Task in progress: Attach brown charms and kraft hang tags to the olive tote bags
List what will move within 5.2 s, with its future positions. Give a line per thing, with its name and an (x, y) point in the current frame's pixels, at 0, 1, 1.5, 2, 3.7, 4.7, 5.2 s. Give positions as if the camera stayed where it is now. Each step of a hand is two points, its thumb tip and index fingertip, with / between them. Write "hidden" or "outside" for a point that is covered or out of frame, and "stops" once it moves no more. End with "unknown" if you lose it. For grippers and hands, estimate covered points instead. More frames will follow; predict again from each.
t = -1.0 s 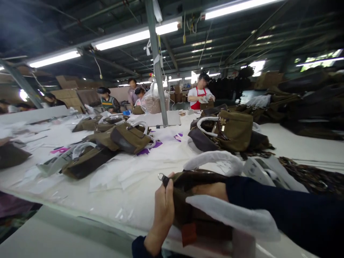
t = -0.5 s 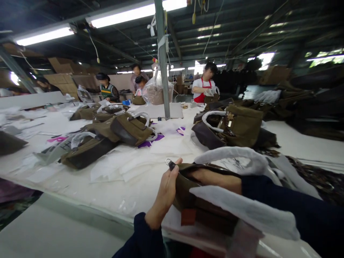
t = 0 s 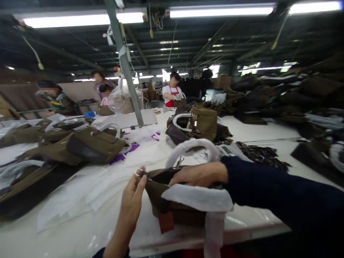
olive tote bag with white-wrapped handles: (183, 199) (208, 190) (221, 195) (213, 208) (183, 206) (193, 222) (194, 220)
coiled dark strap with white wrapping: hidden hidden hidden hidden hidden (188, 169) (179, 208)
left hand: (144, 176)/(145, 168) (230, 188)/(225, 185) unknown

